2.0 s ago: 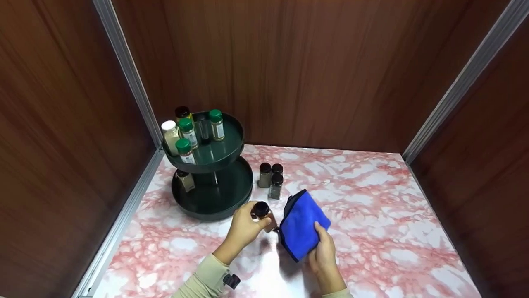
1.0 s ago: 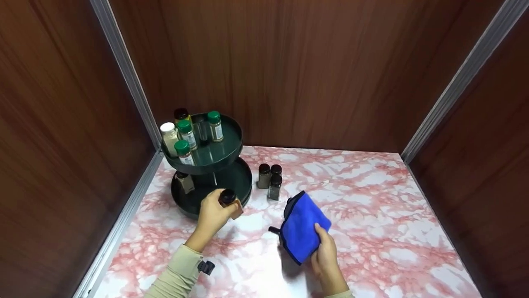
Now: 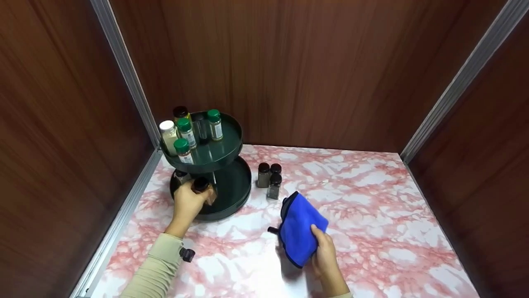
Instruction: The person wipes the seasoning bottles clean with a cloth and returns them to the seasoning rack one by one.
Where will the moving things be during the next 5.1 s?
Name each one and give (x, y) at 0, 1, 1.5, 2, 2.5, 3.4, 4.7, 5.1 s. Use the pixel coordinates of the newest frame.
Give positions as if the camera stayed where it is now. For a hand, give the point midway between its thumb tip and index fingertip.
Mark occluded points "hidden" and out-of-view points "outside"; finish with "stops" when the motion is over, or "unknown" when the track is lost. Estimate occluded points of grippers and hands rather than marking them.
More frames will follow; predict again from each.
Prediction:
blue cloth with black trim: (301, 228) (304, 229) (304, 229) (305, 228) (306, 229) (311, 228) stops
left hand: (211, 186) (205, 176) (209, 180) (208, 180) (199, 179) (245, 179) (283, 184) (281, 183)
right hand: (312, 221) (315, 221) (316, 221) (317, 221) (317, 221) (323, 221) stops

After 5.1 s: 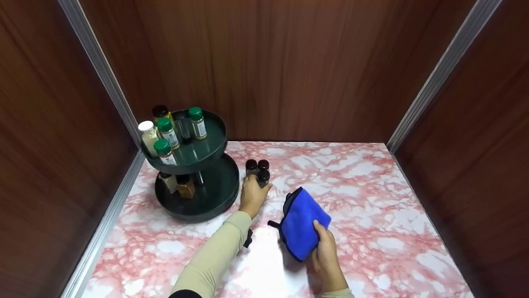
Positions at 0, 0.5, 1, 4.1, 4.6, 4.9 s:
black-capped bottle of dark spice: (263, 180) (263, 181) (268, 205) hidden (263, 234) (264, 235)
blue cloth with black trim: (303, 223) (305, 220) (307, 214) (269, 218) (272, 224) (268, 219)
left hand: (270, 179) (271, 182) (274, 204) unknown
right hand: (315, 216) (317, 213) (319, 206) (272, 228) (281, 221) (272, 228)

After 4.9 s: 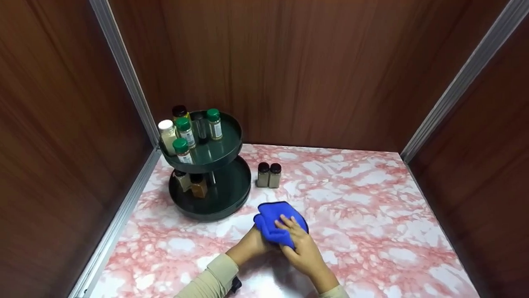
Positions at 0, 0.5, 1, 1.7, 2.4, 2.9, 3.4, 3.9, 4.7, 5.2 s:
blue cloth with black trim: (279, 222) (286, 231) (295, 229) (299, 224) (300, 224) (297, 235) (294, 226) (297, 230) (304, 225) (294, 221)
right hand: (283, 231) (297, 229) (304, 226) (310, 217) (311, 218) (306, 228) (304, 221) (304, 226) (314, 221) (306, 218)

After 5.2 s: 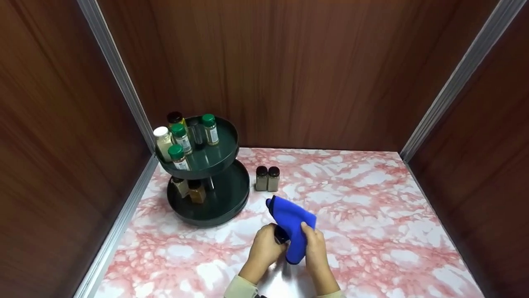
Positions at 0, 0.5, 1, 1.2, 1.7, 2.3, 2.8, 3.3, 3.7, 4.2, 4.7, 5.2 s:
blue cloth with black trim: (293, 225) (297, 235) (294, 229) (298, 237) (295, 227) (298, 227) (295, 235) (303, 232) (306, 232) (307, 230) (302, 227) (296, 232)
right hand: (304, 221) (305, 229) (304, 225) (306, 231) (305, 224) (307, 221) (303, 231) (314, 226) (319, 226) (319, 225) (313, 220) (306, 228)

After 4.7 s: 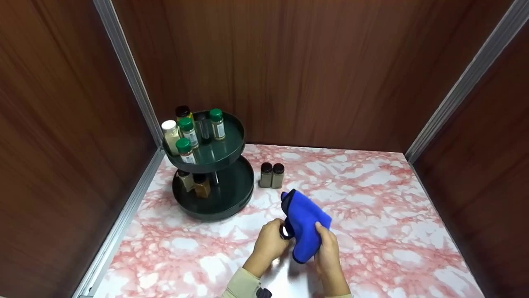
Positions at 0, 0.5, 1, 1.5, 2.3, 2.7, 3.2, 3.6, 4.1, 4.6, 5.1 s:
blue cloth with black trim: (306, 223) (300, 229) (301, 220) (306, 228) (305, 224) (301, 231) (313, 236) (315, 233) (310, 228) (298, 229) (304, 223)
right hand: (316, 217) (309, 225) (312, 215) (316, 220) (314, 218) (309, 228) (324, 230) (326, 229) (321, 224) (305, 226) (313, 219)

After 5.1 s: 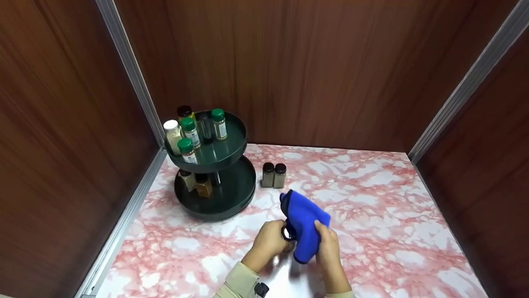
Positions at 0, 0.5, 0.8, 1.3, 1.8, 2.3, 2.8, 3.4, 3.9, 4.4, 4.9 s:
black-capped bottle of dark spice: (288, 235) (289, 234) (288, 234) (289, 234) (288, 234) (288, 234) (291, 233) (290, 225) (290, 228) (283, 226) (287, 224)
blue cloth with black trim: (306, 223) (303, 234) (306, 227) (304, 236) (300, 229) (308, 239) (303, 228) (304, 236) (307, 229) (307, 237) (302, 234)
left hand: (292, 236) (293, 235) (292, 236) (293, 235) (293, 235) (293, 236) (298, 232) (295, 220) (295, 224) (287, 220) (289, 218)
right hand: (315, 219) (311, 231) (314, 224) (311, 230) (309, 226) (315, 234) (312, 225) (317, 228) (320, 226) (323, 230) (315, 226)

